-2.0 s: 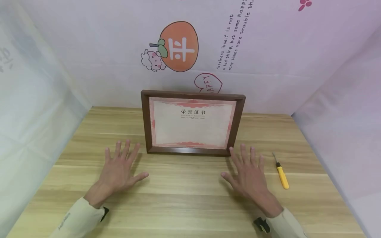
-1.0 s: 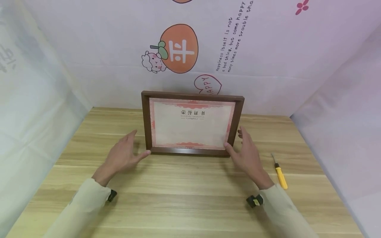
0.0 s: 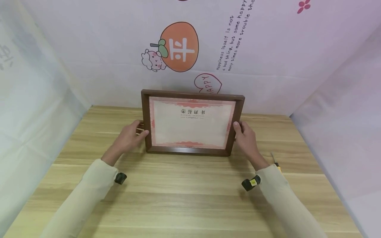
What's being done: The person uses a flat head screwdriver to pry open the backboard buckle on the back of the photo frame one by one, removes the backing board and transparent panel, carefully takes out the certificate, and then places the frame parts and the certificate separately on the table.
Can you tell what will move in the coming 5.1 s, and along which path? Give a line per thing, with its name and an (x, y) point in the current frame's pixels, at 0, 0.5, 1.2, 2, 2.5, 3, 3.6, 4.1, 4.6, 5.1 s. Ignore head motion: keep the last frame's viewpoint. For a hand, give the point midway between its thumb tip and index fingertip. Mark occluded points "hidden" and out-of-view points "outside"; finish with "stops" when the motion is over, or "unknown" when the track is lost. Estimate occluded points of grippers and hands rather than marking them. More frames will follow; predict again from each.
brown wooden photo frame: (191, 123) (191, 123) (189, 125) (190, 137) (189, 143) (187, 149) (185, 156) (184, 161) stops
left hand: (150, 127) (150, 128) (148, 131) (144, 139) (143, 137) (140, 138) (143, 146) (146, 151) stops
right hand: (239, 122) (239, 122) (240, 127) (240, 141) (240, 147) (240, 151) (235, 152) (231, 156) stops

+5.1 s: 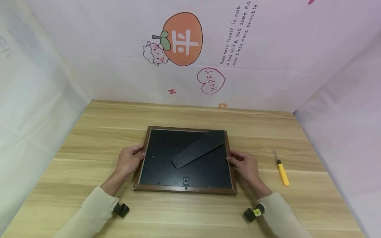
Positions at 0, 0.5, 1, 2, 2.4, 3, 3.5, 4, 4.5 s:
yellow-handled screwdriver: (281, 168) (281, 168) (280, 169) (255, 147) (215, 146) (184, 150) (171, 149) (166, 148) (165, 146)
right hand: (232, 155) (251, 151) (283, 158) (259, 149) (219, 148) (188, 151) (175, 149) (171, 148) (169, 146)

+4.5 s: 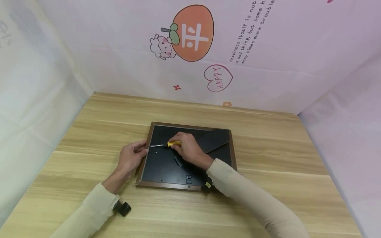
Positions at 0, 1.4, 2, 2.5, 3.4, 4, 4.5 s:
yellow-handled screwdriver: (170, 144) (169, 146) (170, 146) (166, 142) (158, 137) (166, 143) (158, 138)
right hand: (174, 144) (177, 146) (177, 146) (172, 142) (160, 137) (171, 143) (160, 138)

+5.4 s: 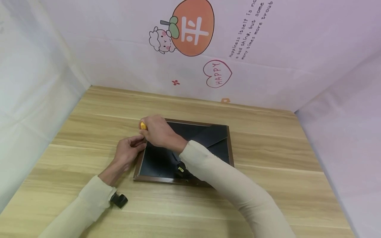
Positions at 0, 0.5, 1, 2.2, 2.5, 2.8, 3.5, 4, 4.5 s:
yellow-handled screwdriver: (143, 128) (159, 131) (153, 130) (164, 139) (174, 147) (185, 147) (211, 148) (216, 151) (219, 153)
left hand: (148, 140) (149, 140) (149, 140) (149, 140) (149, 140) (149, 141) (154, 127) (178, 121) (176, 122)
right hand: (144, 132) (162, 130) (153, 130) (170, 137) (181, 146) (192, 147) (219, 149) (223, 153) (226, 154)

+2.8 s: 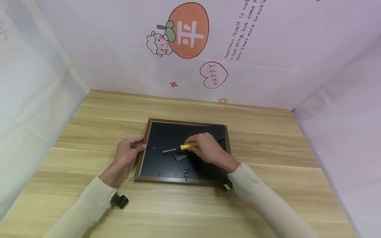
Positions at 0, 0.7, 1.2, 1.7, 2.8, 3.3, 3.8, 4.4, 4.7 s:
yellow-handled screwdriver: (183, 147) (209, 147) (213, 150) (217, 151) (216, 149) (215, 148) (216, 147) (214, 145) (214, 143)
left hand: (148, 141) (153, 127) (176, 122) (175, 123) (160, 131) (158, 136) (157, 139) (154, 148) (154, 152)
right hand: (191, 147) (217, 148) (221, 152) (224, 152) (223, 150) (223, 149) (223, 148) (222, 146) (222, 145)

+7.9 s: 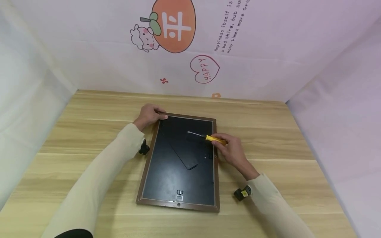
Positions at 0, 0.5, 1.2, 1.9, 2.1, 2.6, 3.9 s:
brown wooden photo frame: (183, 159) (179, 157) (175, 157) (172, 156) (172, 155) (175, 153) (183, 154)
yellow-handled screwdriver: (208, 138) (208, 137) (205, 137) (201, 136) (201, 137) (200, 136) (196, 136)
left hand: (170, 114) (161, 115) (146, 119) (136, 126) (134, 129) (132, 136) (135, 158)
right hand: (216, 140) (216, 139) (211, 140) (209, 138) (208, 139) (207, 138) (204, 138)

